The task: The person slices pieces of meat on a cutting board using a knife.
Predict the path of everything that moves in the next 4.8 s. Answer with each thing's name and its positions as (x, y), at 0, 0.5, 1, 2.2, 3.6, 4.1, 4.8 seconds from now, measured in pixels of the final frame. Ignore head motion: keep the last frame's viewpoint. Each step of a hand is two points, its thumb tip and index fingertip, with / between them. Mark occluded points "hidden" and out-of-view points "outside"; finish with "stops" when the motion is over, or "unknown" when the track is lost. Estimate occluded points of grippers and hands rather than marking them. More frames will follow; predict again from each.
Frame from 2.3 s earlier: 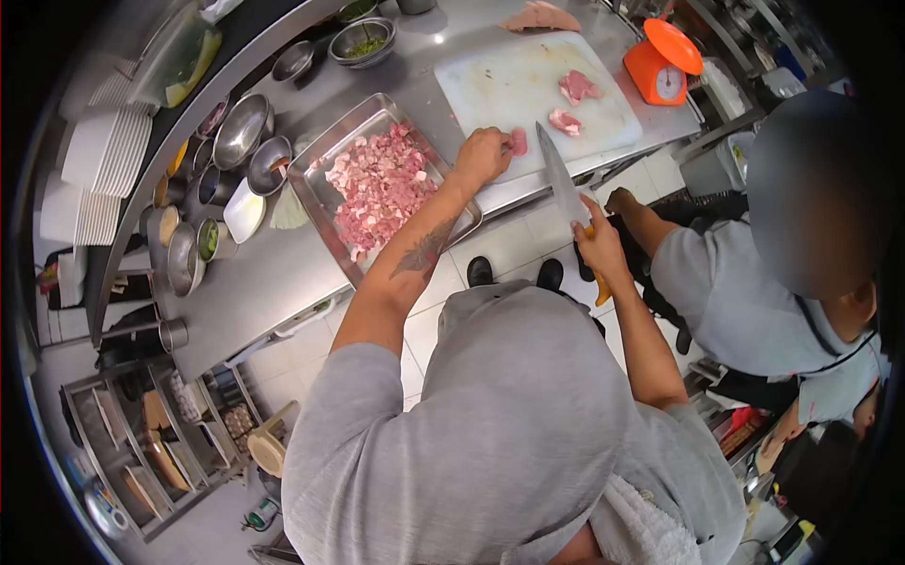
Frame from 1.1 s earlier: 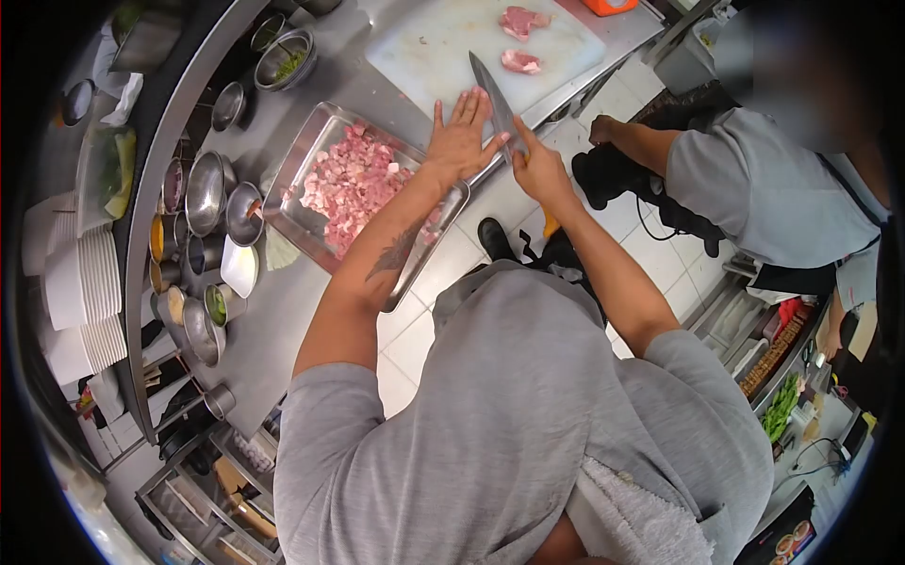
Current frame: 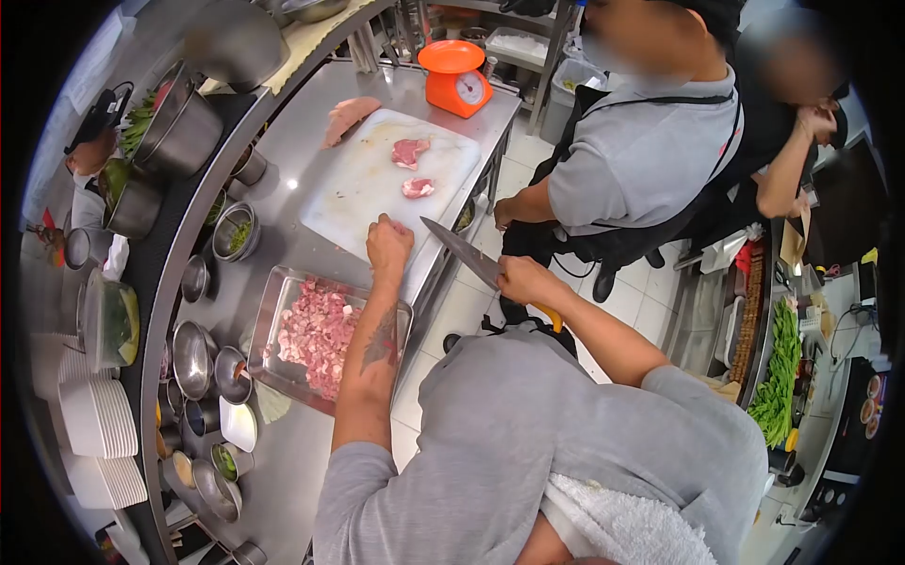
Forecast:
chef's knife with yellow handle: (488, 271) (469, 260) (441, 267) (460, 263) (401, 231) (440, 232) (398, 223)
left hand: (402, 227)/(393, 227) (397, 225)/(389, 241) (393, 231)/(392, 242) (389, 230)/(380, 229) (391, 237)/(387, 236) (382, 246)/(378, 246) (392, 243)/(391, 235)
right hand: (502, 279)/(504, 272) (481, 269)/(483, 260) (455, 278)/(436, 248) (476, 272)/(457, 242) (432, 253)/(401, 224) (450, 235)/(427, 214) (422, 236)/(390, 213)

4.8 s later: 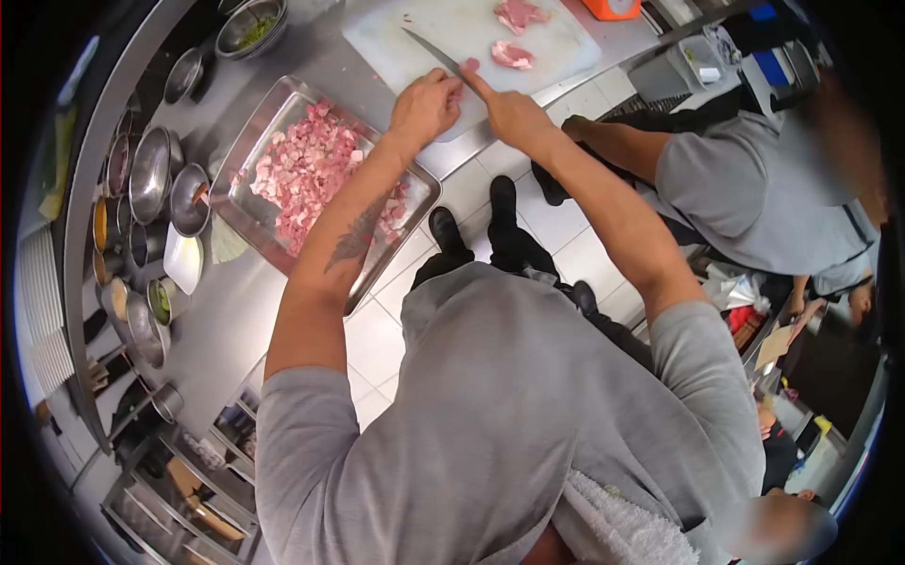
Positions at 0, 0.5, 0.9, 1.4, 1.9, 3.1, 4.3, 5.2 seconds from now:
chef's knife with yellow handle: (472, 82) (536, 105) (524, 157) (489, 100) (471, 106) (532, 97) (499, 112) (490, 113)
small pink piece of raw meat: (458, 88) (449, 94) (453, 94) (445, 95) (442, 96) (473, 76) (456, 86) (446, 95)
left hand: (452, 101)/(457, 91) (455, 99)/(443, 76) (455, 99)/(452, 89) (448, 97)/(438, 92) (448, 101)/(440, 92) (457, 81)/(460, 76) (460, 80)/(451, 75) (455, 95)/(449, 85)
right hand: (493, 111)/(469, 67) (536, 122)/(543, 119) (540, 180)/(544, 172) (508, 122)/(506, 108) (493, 126)/(487, 113) (533, 109)/(529, 109) (524, 129)/(518, 114) (517, 129)/(510, 116)

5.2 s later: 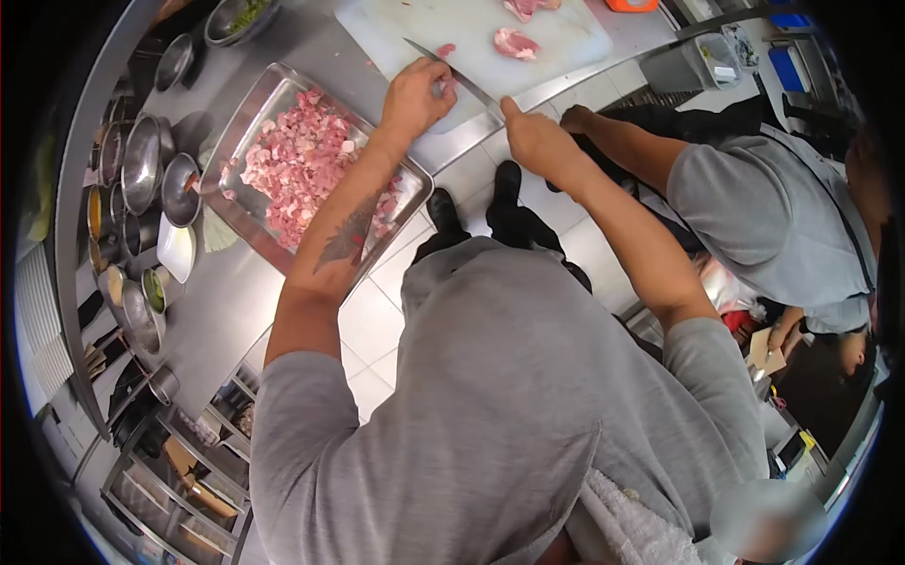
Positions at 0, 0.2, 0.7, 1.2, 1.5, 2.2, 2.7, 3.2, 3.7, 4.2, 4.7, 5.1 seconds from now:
chef's knife with yellow handle: (489, 105) (501, 96) (515, 64) (461, 126) (528, 122) (577, 144) (528, 141) (514, 27) (524, 134) (501, 98) (483, 89) (478, 114)
small pink piece of raw meat: (443, 85) (446, 82) (434, 49) (389, 73) hidden hidden hidden hidden hidden hidden hidden hidden
small fatty piece of raw meat: (516, 44) (516, 44) (516, 44) (516, 44) (516, 44) (490, 34) (473, 74) (454, 76) (449, 73) (437, 79) (431, 83) (426, 86)
left hand: (452, 85)/(446, 74) (444, 89)/(441, 78) (435, 77)/(434, 71) (399, 72)/(391, 60) (299, 103)/(296, 89) (485, 37)/(500, 30) (456, 76)/(462, 62) (443, 82)/(444, 68) (444, 79)/(441, 71) (441, 77)/(432, 66) (437, 79)/(429, 72) (436, 84)/(431, 77)
right hand: (517, 124)/(510, 109) (525, 112)/(516, 94) (524, 79)/(528, 74) (474, 146)/(476, 132) (534, 136)/(543, 136) (576, 169)/(581, 161) (540, 160)/(546, 146) (528, 54)/(528, 37) (550, 164)/(552, 150) (522, 123)/(522, 110) (504, 109)/(504, 103) (507, 142)/(500, 124)

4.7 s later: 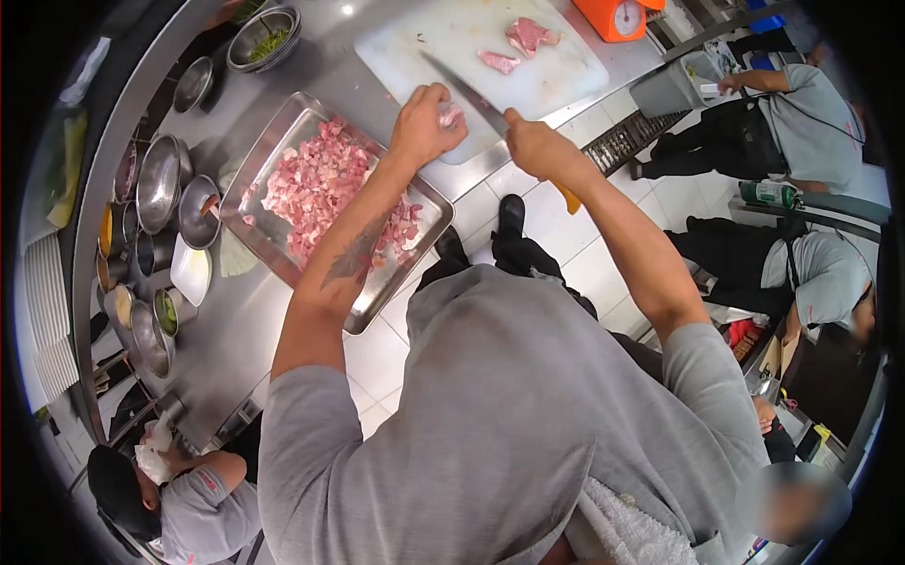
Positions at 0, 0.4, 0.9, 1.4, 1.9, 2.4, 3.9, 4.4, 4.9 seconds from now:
chef's knife with yellow handle: (498, 121) (492, 145) (521, 149) (494, 117) (480, 101) (472, 134) (515, 99) (612, 124) (545, 170)
pink strip of raw meat: (498, 61) (498, 61) (498, 61) (498, 61) (498, 61) (498, 61) (498, 61) (488, 82) (477, 106)
left hand: (455, 113)/(447, 105) (454, 117)/(449, 111) (451, 120)/(447, 110) (451, 122)/(442, 111) (449, 120)/(439, 109) (444, 126)/(442, 118) (463, 104)/(455, 86) (464, 44)/(458, 39) (469, 118)/(474, 102)
right hand: (518, 139)/(517, 134) (519, 171)/(512, 154) (551, 167)/(543, 152) (523, 135)/(514, 121) (501, 118)/(493, 108) (498, 156)/(489, 136) (570, 141)/(554, 118) (609, 167)/(603, 165) (557, 186)/(554, 165)

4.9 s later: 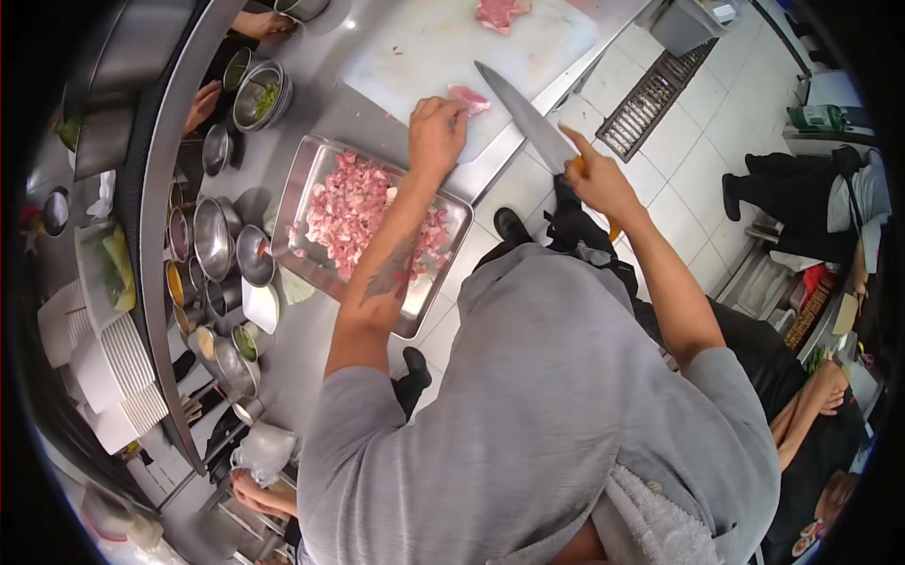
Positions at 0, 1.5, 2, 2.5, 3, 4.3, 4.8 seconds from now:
chef's knife with yellow handle: (552, 147) (552, 194) (572, 215) (517, 164) (515, 167) (572, 72) (566, 108)
pink strip of raw meat: (468, 100) (477, 119) (475, 127) (462, 135) (462, 132) (464, 108) (474, 112)
left hand: (461, 116)/(462, 99) (490, 131)/(458, 91) (468, 130)/(468, 129) (468, 138)/(460, 135) (464, 137)/(458, 136) (482, 102)/(464, 96) (481, 111)/(475, 107)
right hand: (567, 162)/(562, 139) (578, 223)/(564, 180) (598, 235)/(577, 193) (531, 177)/(530, 158) (541, 191)/(534, 173) (594, 92)/(598, 87) (591, 118)/(584, 104)

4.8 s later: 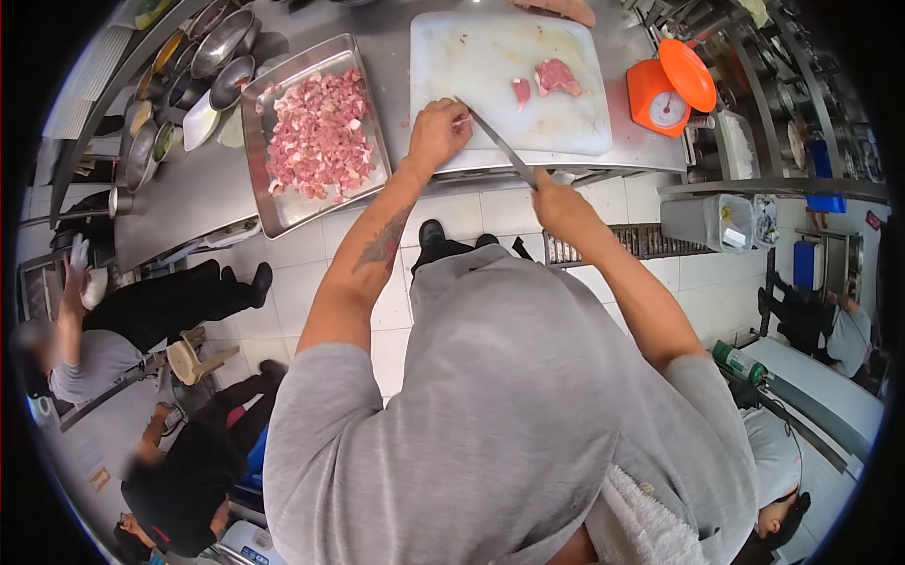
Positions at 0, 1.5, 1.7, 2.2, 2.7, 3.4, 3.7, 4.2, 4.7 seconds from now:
chef's knife with yellow handle: (525, 172) (537, 163) (488, 134) (546, 152) (580, 171) (564, 186) (542, 174) (535, 155) (531, 154)
small pink sliver of raw meat: (520, 92) (520, 92) (520, 92) (520, 92) (520, 92) (482, 117) (484, 118) (478, 118) (474, 117)
left hand: (468, 124)/(466, 118) (458, 121)/(455, 114) (460, 122)/(456, 117) (493, 101)/(490, 94) (297, 125)/(294, 118) (477, 116)/(480, 106) (479, 124)/(483, 116) (474, 123)/(477, 115) (469, 120)/(470, 113)
right hand: (536, 193)/(541, 181) (549, 182)/(556, 171) (503, 150)/(506, 137) (558, 177)/(556, 178) (581, 193)/(582, 202) (567, 210)/(574, 213) (553, 199)/(564, 194) (547, 179)/(554, 172) (547, 178)/(553, 169)

